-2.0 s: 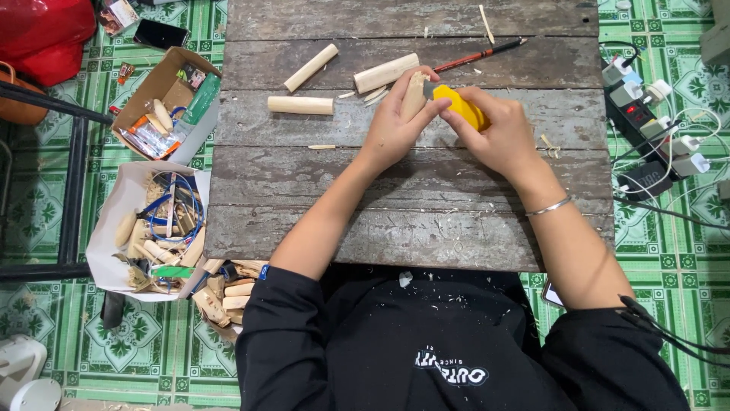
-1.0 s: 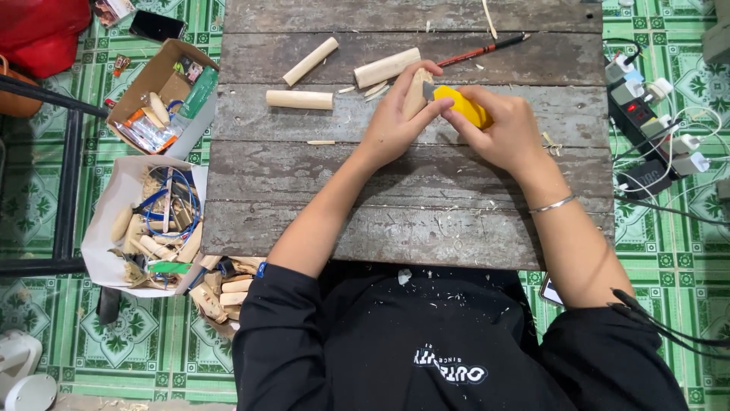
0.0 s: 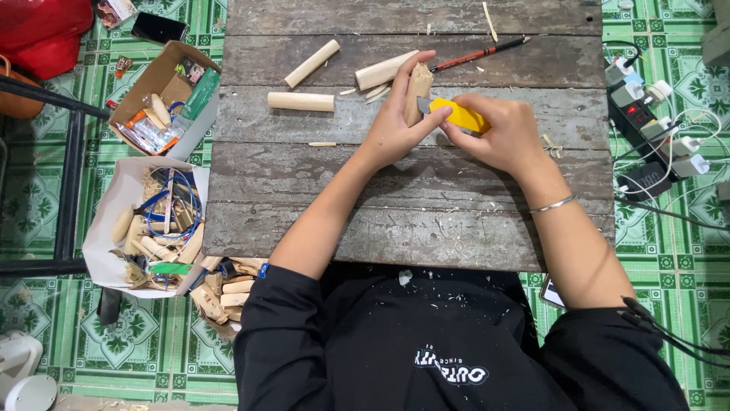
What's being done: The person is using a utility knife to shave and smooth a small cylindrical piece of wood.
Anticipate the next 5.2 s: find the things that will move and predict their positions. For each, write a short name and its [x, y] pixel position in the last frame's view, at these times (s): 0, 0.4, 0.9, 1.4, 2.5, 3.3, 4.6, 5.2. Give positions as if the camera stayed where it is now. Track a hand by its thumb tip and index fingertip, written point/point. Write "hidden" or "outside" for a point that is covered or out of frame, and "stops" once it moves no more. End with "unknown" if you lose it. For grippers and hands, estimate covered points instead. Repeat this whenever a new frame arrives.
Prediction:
partly carved wooden cylinder: [416, 92] [419, 97] [418, 98] [419, 99] [430, 101] stops
left hand: [445, 115]/[429, 55] [446, 116]/[436, 71] [448, 111]/[436, 72] [447, 119]/[439, 89] [451, 125]/[441, 73] [461, 116]/[441, 79] stops
right hand: [449, 123]/[456, 106] [450, 124]/[457, 106] [449, 120]/[457, 100] [448, 129]/[453, 111] [470, 92]/[473, 112] [487, 83]/[491, 128] [481, 86]/[492, 129] [486, 81]/[486, 129]

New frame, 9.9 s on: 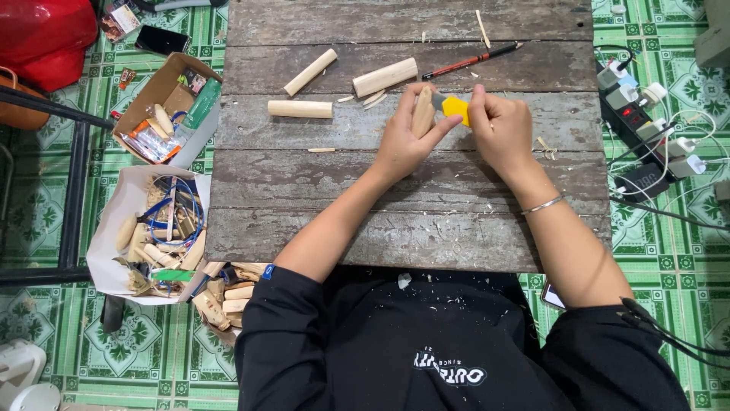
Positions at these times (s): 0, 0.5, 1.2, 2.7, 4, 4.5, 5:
yellow utility knife: [459, 108] [459, 116] [460, 107] [458, 112] [453, 123] [454, 120] [463, 105]
left hand: [460, 118]/[437, 91] [463, 123]/[443, 88] [460, 117]/[441, 89] [456, 121]/[438, 100] [453, 140]/[441, 112] [456, 134]/[441, 109] [464, 128]/[443, 107]

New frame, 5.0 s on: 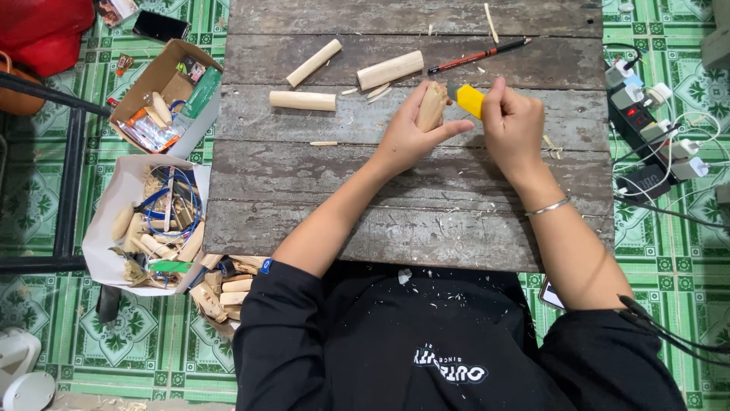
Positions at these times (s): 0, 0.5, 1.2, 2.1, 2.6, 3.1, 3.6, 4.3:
yellow utility knife: [472, 100] [467, 111] [464, 112] [463, 116] [457, 118] [460, 115] stops
right hand: [500, 81]/[493, 128] [492, 89]/[494, 133] [491, 87]/[487, 128] [490, 92]/[487, 133] [480, 96]/[484, 134] [486, 94]/[485, 130] [488, 93]/[488, 134] [491, 89]/[483, 135]

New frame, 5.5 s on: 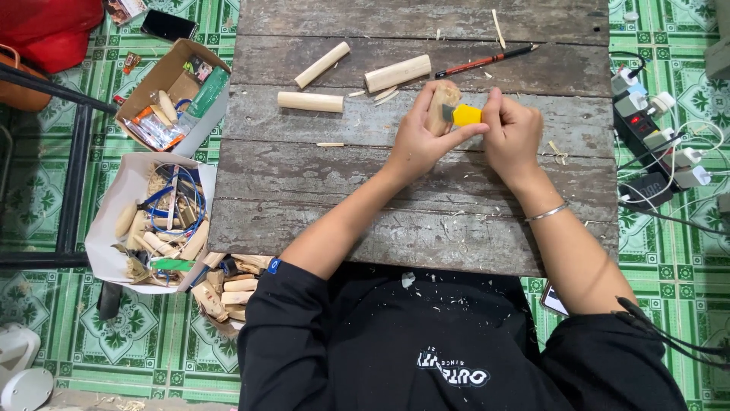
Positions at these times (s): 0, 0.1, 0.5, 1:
right hand: [498, 88]/[495, 135] [491, 92]/[497, 135] [493, 90]/[493, 121] [491, 93]/[491, 119]

